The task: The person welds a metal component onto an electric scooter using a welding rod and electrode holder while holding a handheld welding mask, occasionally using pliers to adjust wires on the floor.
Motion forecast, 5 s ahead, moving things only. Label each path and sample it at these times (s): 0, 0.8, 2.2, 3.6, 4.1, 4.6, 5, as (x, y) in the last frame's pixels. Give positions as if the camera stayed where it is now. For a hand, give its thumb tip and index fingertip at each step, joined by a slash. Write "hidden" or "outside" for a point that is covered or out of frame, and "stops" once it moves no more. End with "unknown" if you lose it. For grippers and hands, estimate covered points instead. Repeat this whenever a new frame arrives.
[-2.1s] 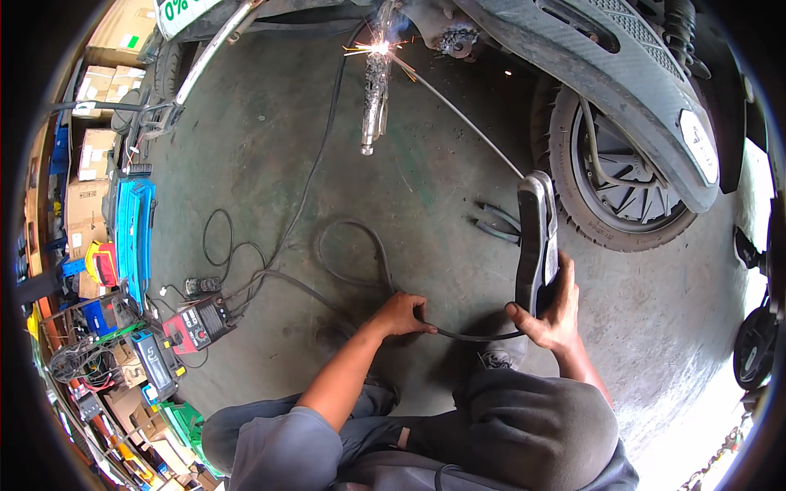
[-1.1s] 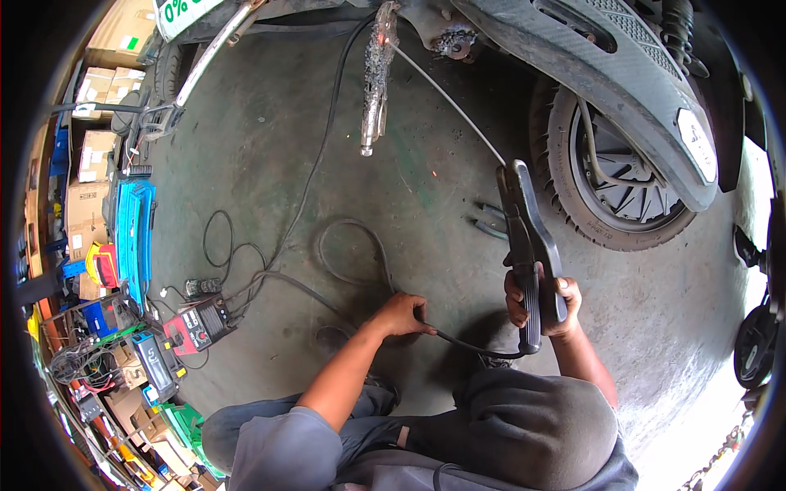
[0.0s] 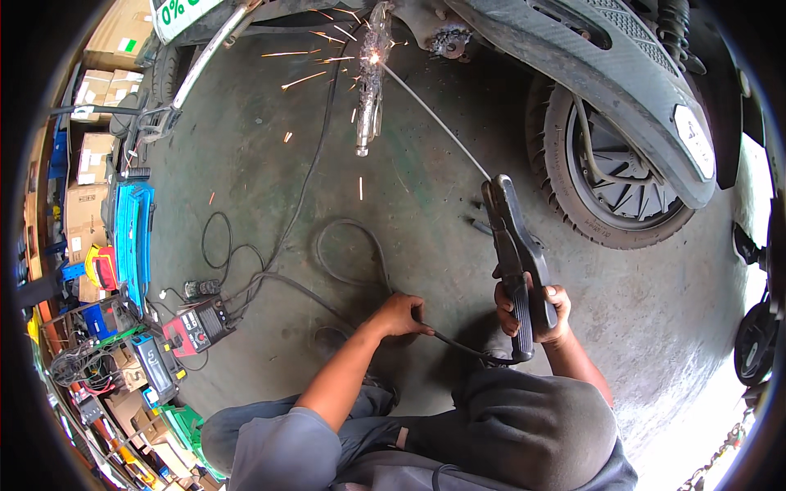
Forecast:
black electrode holder with welding rod: (516, 258) (521, 269) (560, 243) (554, 247) (542, 249) stops
right hand: (553, 288)/(504, 284) (546, 303)/(504, 281) (523, 298)/(571, 254) (522, 287)/(580, 253) (517, 291)/(566, 255) (518, 289)/(573, 255) (518, 288)/(573, 253)

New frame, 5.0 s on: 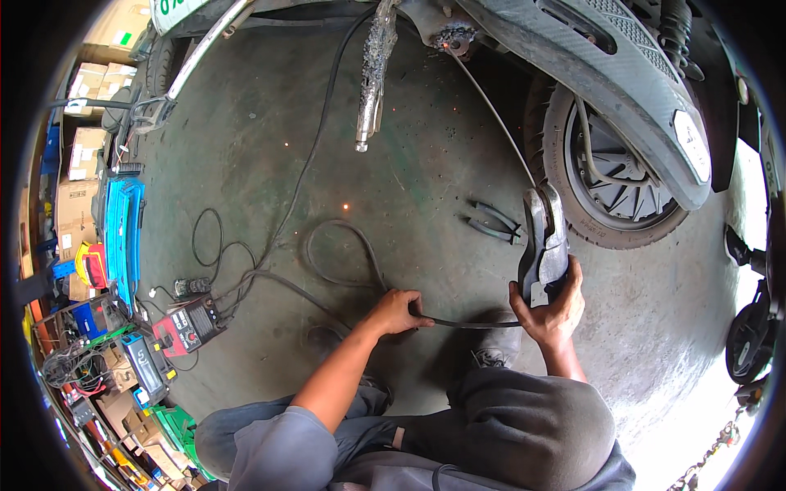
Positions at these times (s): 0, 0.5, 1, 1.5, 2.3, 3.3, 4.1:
black electrode holder with welding rod: (544, 245) (543, 245) (553, 255) (551, 249) (548, 245) (568, 269) (565, 278)
black electrode holder cable: (379, 277) (380, 278) (379, 278) (380, 279) (379, 278) (369, 265) (395, 292)
left hand: (431, 325)/(412, 311) (430, 325)/(412, 311) (428, 327)/(411, 313) (428, 327)/(411, 311) (428, 327)/(411, 312) (386, 334)/(393, 304) (202, 335)/(207, 320)
right hand: (515, 287)/(570, 252) (515, 286)/(570, 251) (541, 300)/(547, 257) (519, 297)/(568, 255) (517, 293)/(567, 251) (540, 313)/(578, 264) (551, 346)/(586, 271)

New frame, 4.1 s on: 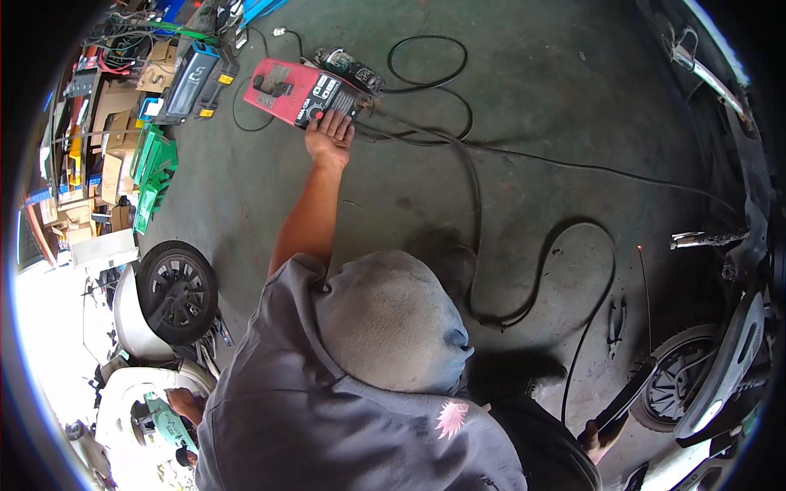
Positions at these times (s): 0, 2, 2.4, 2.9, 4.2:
black electrode holder with welding rod: (624, 398) (653, 399) (678, 415) (678, 422) (680, 415)
left hand: (314, 118)/(334, 110) (531, 351)/(565, 290) (518, 371)/(565, 311) (513, 386)/(565, 327) (514, 389)/(564, 332)
right hand: (591, 425)/(625, 403) (620, 405)/(652, 415) (642, 437)/(679, 435) (646, 443)/(670, 438) (643, 434)/(683, 435)

